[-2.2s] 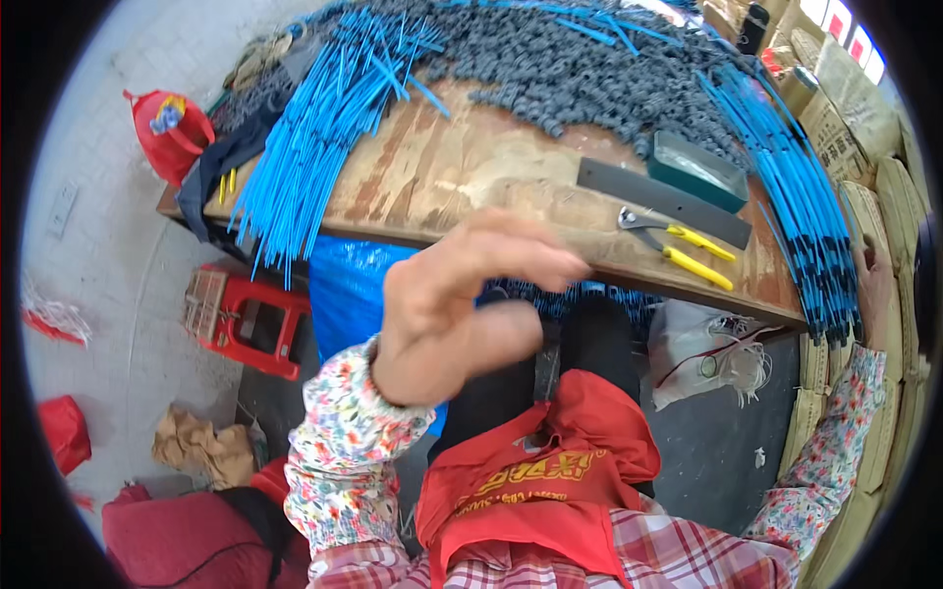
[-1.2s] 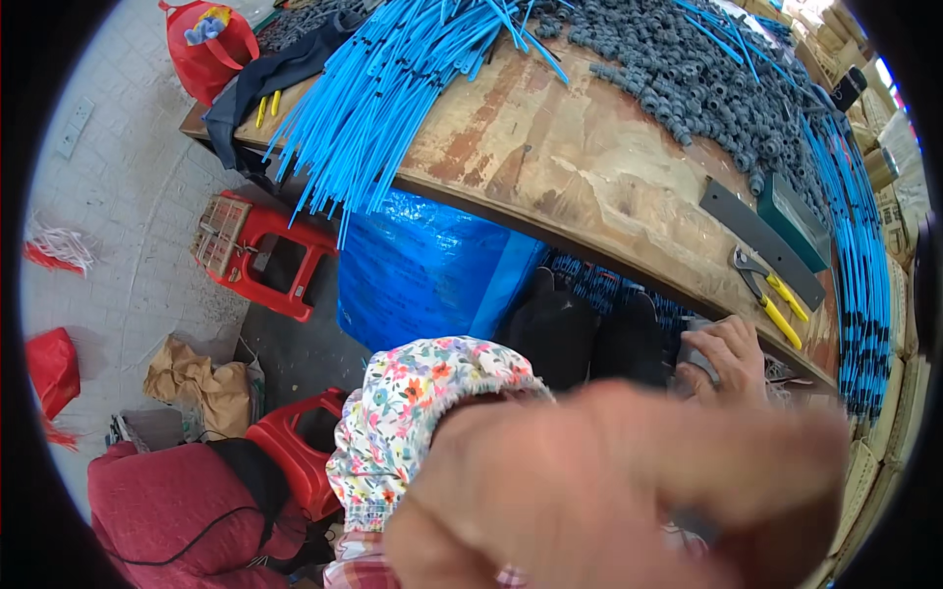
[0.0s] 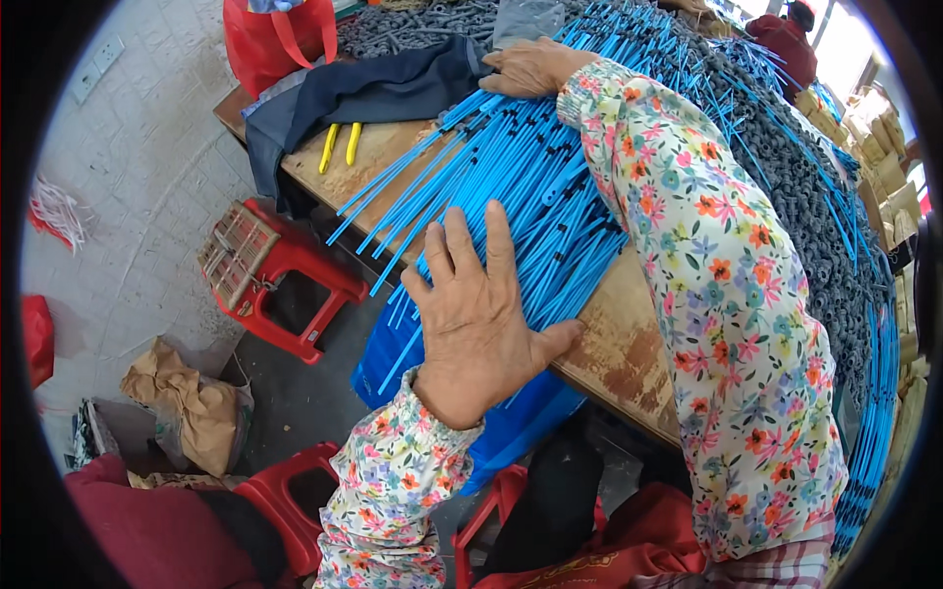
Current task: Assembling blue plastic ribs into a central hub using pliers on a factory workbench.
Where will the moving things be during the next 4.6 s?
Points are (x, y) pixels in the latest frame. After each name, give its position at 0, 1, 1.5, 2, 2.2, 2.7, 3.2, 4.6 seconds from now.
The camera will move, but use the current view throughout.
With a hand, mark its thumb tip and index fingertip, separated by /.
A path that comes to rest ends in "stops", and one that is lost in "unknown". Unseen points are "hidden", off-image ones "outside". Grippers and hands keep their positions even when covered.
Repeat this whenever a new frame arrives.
large pile of blue plastic ribs: (523, 177) (688, 267) (655, 256) (705, 274) (672, 263) stops
bundle of blue ribs with black tips: hidden hidden hidden hidden hidden hidden (720, 268) (775, 367)
left hand: (555, 323)/(486, 208) (648, 410)/(616, 332) (640, 406)/(582, 310) (616, 467)/(616, 424) (603, 446)/(620, 411) (657, 494)/(683, 451) (725, 270)/(724, 229) (716, 253)/(724, 187)
right hand: (486, 90)/(493, 67) (627, 188)/(656, 182) (680, 165)/(686, 155) (798, 230)/(791, 249) (781, 182)/(763, 210) (753, 175)/(750, 192) (778, 193)/(756, 200) (829, 279)/(830, 282)

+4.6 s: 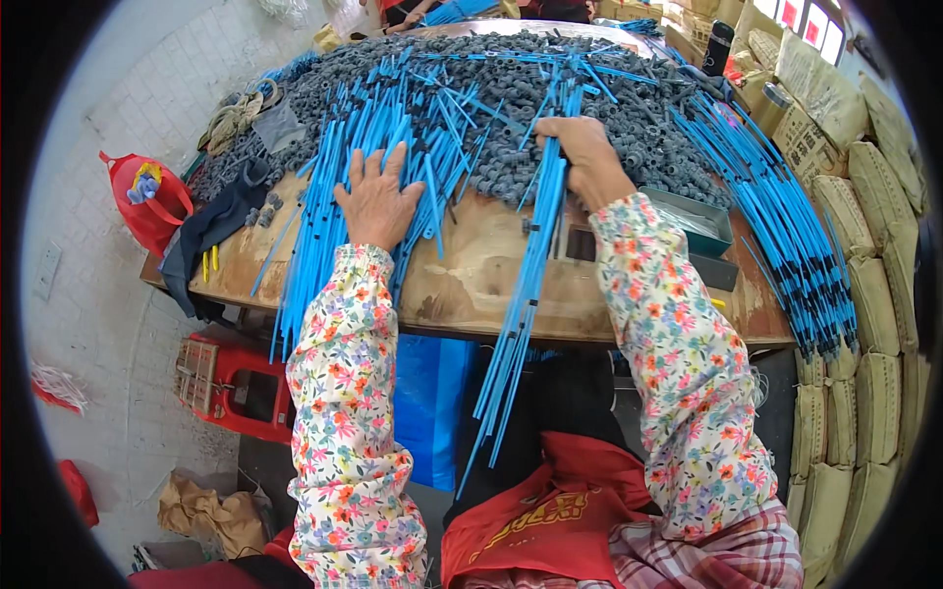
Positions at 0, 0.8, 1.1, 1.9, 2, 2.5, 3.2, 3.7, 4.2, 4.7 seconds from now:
bundle of blue ribs with black tips: (542, 228) (532, 285) (537, 294) (574, 304) (570, 305) (532, 310) (529, 318) (526, 313) (520, 319) (476, 297)
left hand: (420, 188)/(396, 145) (458, 161)/(466, 167) (455, 187)/(463, 197) (487, 218)/(496, 204) (496, 222)/(513, 210) (429, 230)/(427, 213) (509, 243)/(493, 229) (488, 229)/(481, 218) (471, 216)/(479, 225) (403, 153)/(402, 162)
right hand: (534, 126)/(540, 127) (503, 257)/(503, 259) (530, 310)/(518, 296) (573, 294)/(556, 274) (570, 297)/(550, 277) (549, 298)/(552, 283) (534, 289)/(527, 291) (542, 268)/(535, 285) (518, 275)/(538, 274) (523, 292)/(541, 285)

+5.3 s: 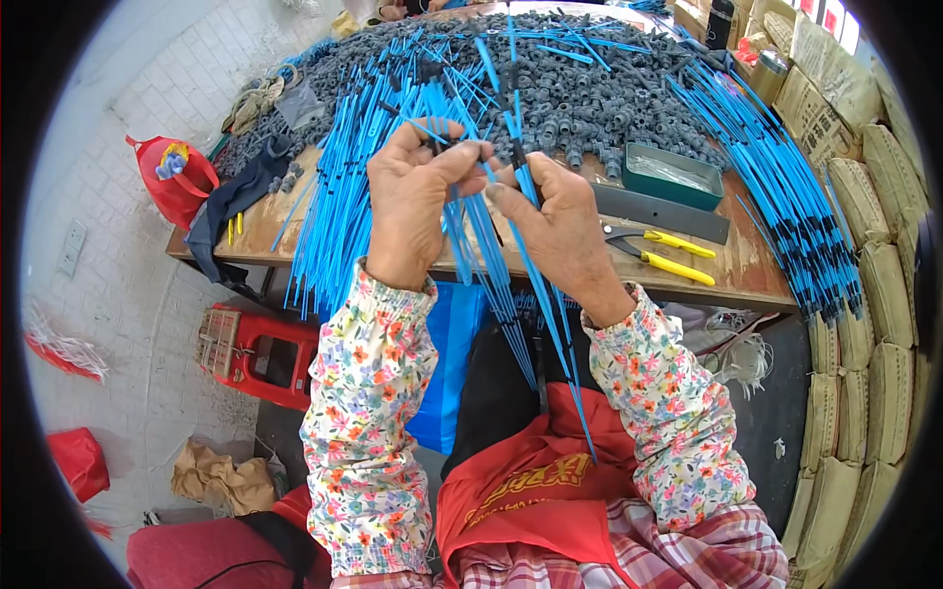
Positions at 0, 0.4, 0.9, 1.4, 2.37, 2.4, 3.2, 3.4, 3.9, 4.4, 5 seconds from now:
bundle of blue ribs with black tips: (479, 228) (462, 228) (455, 224) (433, 245) (382, 267) (382, 266) (374, 275) (376, 277) (369, 278) (361, 293) (377, 278)
single blue rib with black joints: hidden hidden hidden hidden hidden hidden hidden hidden hidden (454, 164) (610, 107)
left hand: (469, 144)/(460, 129) (443, 143)/(434, 145) (440, 148)/(433, 134) (392, 169)/(389, 163) (321, 210)/(328, 199) (323, 209)/(329, 197) (345, 213)/(329, 206) (329, 213)/(325, 208) (313, 216)/(319, 210) (291, 256)/(296, 227) (327, 235)/(319, 188)
right hand: (499, 189)/(523, 195) (502, 205)/(527, 199) (497, 210)/(501, 167) (457, 223)/(468, 195) (572, 87)/(566, 100) (592, 76)/(583, 88) (367, 246)/(404, 247) (365, 259)/(398, 258) (451, 162)/(456, 174) (456, 144)/(463, 152) (641, 44)/(632, 49)

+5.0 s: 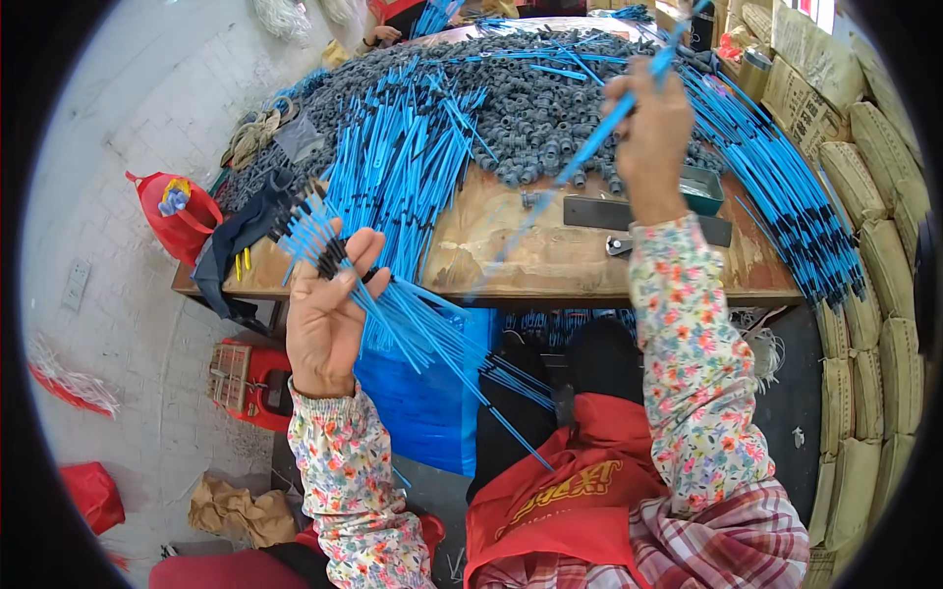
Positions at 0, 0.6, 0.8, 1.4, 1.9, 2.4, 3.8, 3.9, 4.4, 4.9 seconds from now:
bundle of blue ribs with black tips: (398, 309) (389, 312) (399, 329) (556, 336) (626, 312) (595, 376) (593, 303) stops
single blue rib with black joints: (611, 125) (432, 283) (431, 305) hidden hidden hidden hidden hidden hidden hidden
left hand: (346, 269)/(332, 222) (338, 248)/(323, 246) (322, 252)/(322, 250) unknown
right hand: (636, 61)/(627, 66) (455, 309)/(459, 295) (440, 333)/(455, 316) (538, 335)/(554, 209) (593, 377)/(588, 354) (625, 413)/(626, 375) (658, 162)/(655, 159) (654, 190)/(648, 188) (646, 251)/(637, 239) (626, 282)/(628, 234)

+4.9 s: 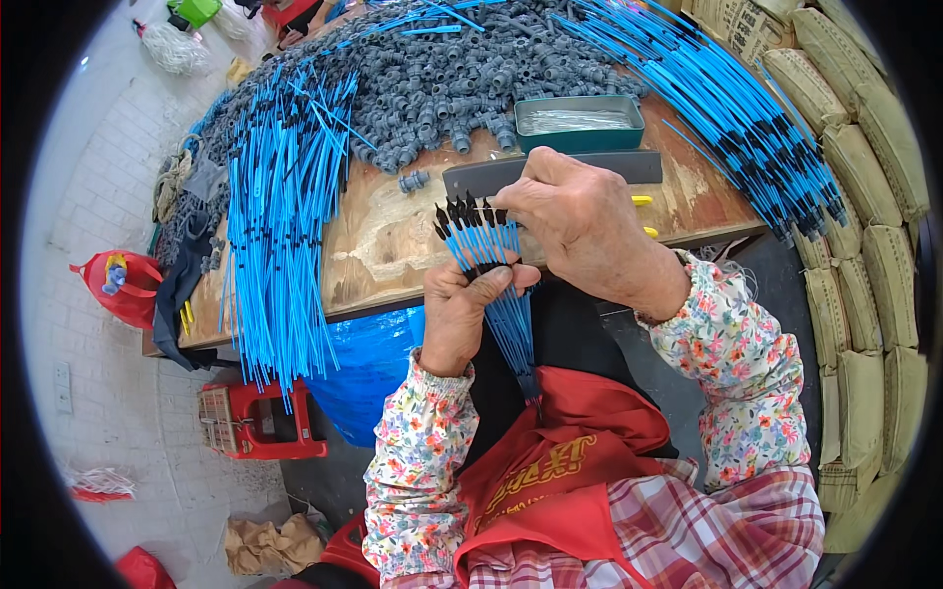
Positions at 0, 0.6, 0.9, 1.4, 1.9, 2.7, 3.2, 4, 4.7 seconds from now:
thin metal wire: (508, 221) (499, 221) (486, 221) (482, 219) (480, 221) (474, 218) (473, 219) (492, 226) (494, 232)
left hand: (506, 269)/(511, 254) (505, 269)/(509, 252) (504, 266)/(512, 252) (493, 254)/(516, 256) (491, 256)/(517, 259) (475, 252)/(516, 262) (476, 259)/(515, 269) (512, 282)/(518, 272) (513, 290)/(514, 267)
right hand: (524, 260)/(507, 205) (511, 239)/(499, 205) (505, 213)/(479, 196) (503, 204)/(475, 199) (501, 226)/(480, 212) (493, 215)/(472, 211) (485, 212)/(468, 211) (520, 148)/(517, 141) (584, 111)/(579, 114)

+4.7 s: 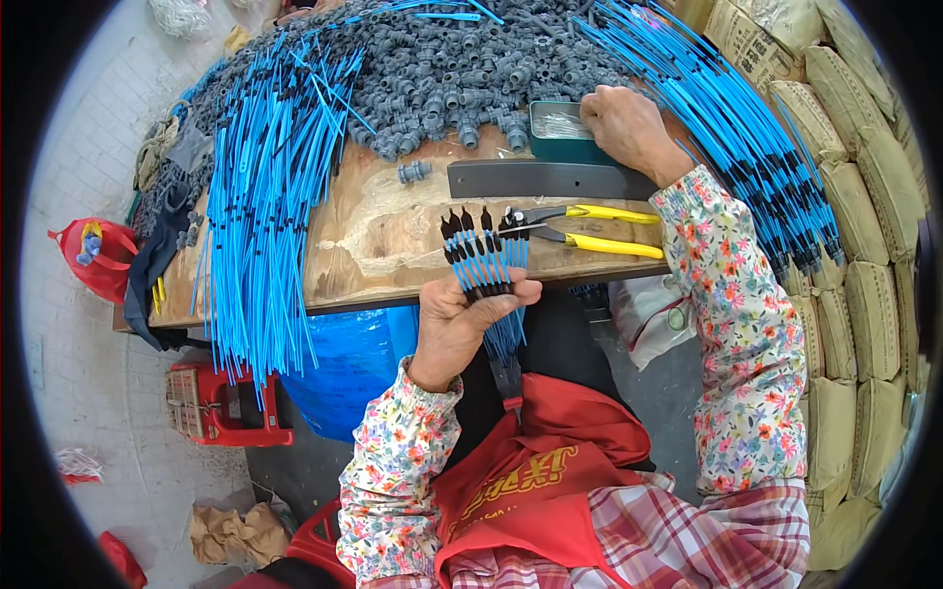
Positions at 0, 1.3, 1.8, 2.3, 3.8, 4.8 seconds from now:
thin metal wire: (498, 236) (496, 246) (494, 244) (493, 243) (486, 253) (481, 274)
thin metal wire: hidden (539, 231) (536, 232) (531, 227) (508, 233) (514, 257)
right hand: (598, 120)/(592, 122) (567, 239)/(544, 222) (565, 240)/(548, 225) (557, 231)/(535, 222) (549, 225)/(518, 213) (529, 248)/(508, 244)

